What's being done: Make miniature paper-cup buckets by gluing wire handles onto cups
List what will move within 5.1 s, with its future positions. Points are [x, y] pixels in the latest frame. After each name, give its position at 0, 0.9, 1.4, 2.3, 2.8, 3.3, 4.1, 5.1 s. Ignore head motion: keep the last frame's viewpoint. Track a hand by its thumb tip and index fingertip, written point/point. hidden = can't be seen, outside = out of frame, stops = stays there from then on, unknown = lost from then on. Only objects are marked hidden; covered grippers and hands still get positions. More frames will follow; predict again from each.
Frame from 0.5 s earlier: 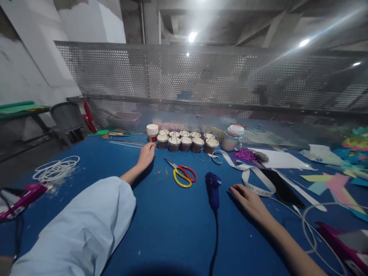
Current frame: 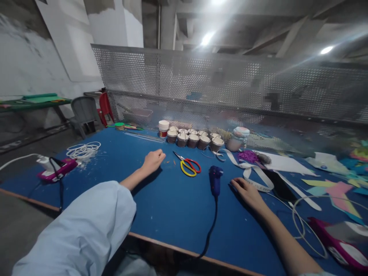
short gray string piece: [206, 156] [206, 156] [206, 156] [216, 147] hidden hidden [169, 191] [152, 176]
left hand: [166, 154]/[162, 157] [155, 155]/[157, 156] [161, 160]/[165, 161] [163, 162]/[167, 161] [161, 154]/[164, 152] [160, 169]/[163, 163] [153, 172]/[158, 173] [145, 155]/[146, 154]
right hand: [232, 181]/[231, 184] [230, 185]/[231, 186] [236, 161]/[236, 164] [221, 133]/[221, 134] [178, 142]/[180, 142] [163, 164]/[162, 164] [208, 200]/[205, 200] [266, 152]/[269, 151]

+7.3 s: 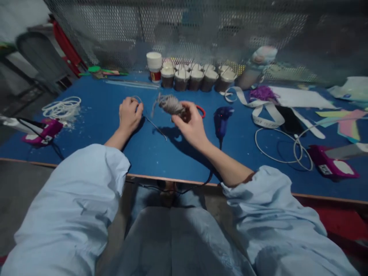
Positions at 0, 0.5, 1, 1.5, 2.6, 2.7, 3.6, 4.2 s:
gray yarn bundle: [171, 105] [172, 110] [173, 111] [182, 109] [185, 91] [180, 84] [128, 85] [80, 58]
right hand: [171, 114]/[178, 104] [175, 114]/[177, 115] [176, 114]/[180, 114] [183, 112]/[187, 110] [190, 102]/[182, 99] [179, 110]/[175, 108] [204, 91]/[205, 93] [157, 130]/[159, 124]

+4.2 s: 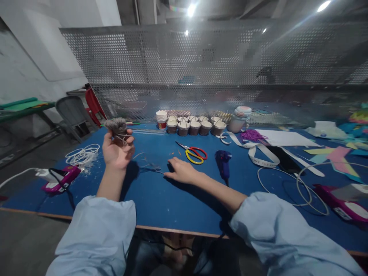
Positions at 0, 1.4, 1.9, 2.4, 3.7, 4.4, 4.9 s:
gray yarn bundle: [116, 126] [151, 143] [156, 149] [134, 143] [176, 158] [175, 158] [172, 157]
left hand: [113, 125]/[125, 128] [147, 143]/[151, 140] [156, 145]/[155, 147] [130, 139]/[136, 142] [172, 168]/[173, 153] [167, 155]/[167, 154] [169, 163]/[168, 156]
right hand: [165, 174]/[166, 167] [151, 152]/[151, 151] [184, 158]/[186, 159] [197, 146]/[200, 150] [182, 160]/[185, 155] [181, 162]/[183, 154] [181, 162]/[181, 155]

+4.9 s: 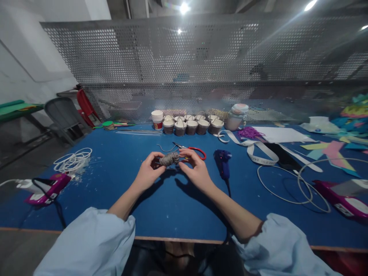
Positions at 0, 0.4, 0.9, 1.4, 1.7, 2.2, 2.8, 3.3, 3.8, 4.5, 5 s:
gray yarn bundle: [169, 159] [170, 161] [162, 158] [146, 151] [136, 153] [131, 153] [124, 151] [124, 152] [158, 165] [157, 157] [135, 153]
left hand: [166, 166]/[164, 159] [164, 168]/[167, 163] [158, 163]/[157, 157] [140, 155]/[139, 151] [131, 153]/[131, 149] [126, 152]/[125, 146] [122, 152]/[120, 149] [123, 144]/[125, 145] [159, 155]/[161, 152] [159, 161]/[156, 154] [132, 146]/[132, 147]
right hand: [179, 164]/[178, 157] [177, 164]/[179, 166] [187, 154]/[188, 156] [202, 145]/[205, 147] [211, 140]/[214, 143] [232, 133]/[236, 137] [253, 133]/[255, 138] [190, 158]/[187, 156] [168, 171]/[168, 168] [184, 160]/[189, 161] [190, 155]/[198, 159]

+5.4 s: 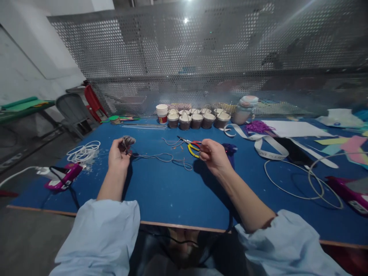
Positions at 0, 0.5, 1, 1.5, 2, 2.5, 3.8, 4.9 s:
gray yarn bundle: [127, 143] [119, 145] [107, 147] [126, 144] [161, 155] [149, 150] [135, 148] [175, 145]
left hand: [123, 139]/[122, 140] [115, 140]/[113, 142] [98, 138]/[98, 145] [124, 135]/[121, 137] [161, 147]/[157, 144] [146, 145]/[143, 144] [133, 139]/[134, 140] [165, 153]/[166, 151]
right hand: [201, 143]/[207, 147] [214, 136]/[222, 143] [223, 135]/[228, 142] [189, 158]/[185, 150] [169, 163]/[166, 157] [186, 150]/[185, 154] [181, 157]/[179, 147] [181, 150]/[181, 149]

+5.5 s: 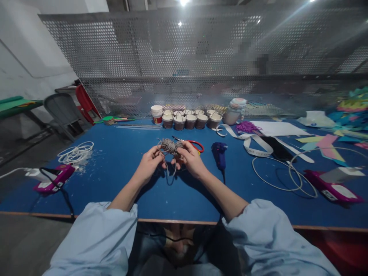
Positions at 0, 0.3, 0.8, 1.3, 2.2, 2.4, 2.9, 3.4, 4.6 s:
gray yarn bundle: [168, 146] [166, 150] [114, 129] [171, 153] [174, 155] [169, 158] [179, 149] [179, 144] [169, 150]
left hand: [167, 157]/[166, 150] [170, 152]/[164, 153] [115, 129]/[112, 137] [176, 161]/[172, 150] [172, 159]/[172, 162] [171, 153]/[168, 156] [176, 161]/[176, 163] [176, 156]/[176, 159] [175, 154]/[174, 150]
right hand: [177, 148]/[177, 148] [173, 154]/[172, 149] [197, 139]/[197, 140] [172, 155]/[170, 149] [175, 159]/[169, 152] [174, 162]/[169, 158] [180, 153]/[180, 152] [180, 149]/[178, 147] [174, 150]/[175, 152]

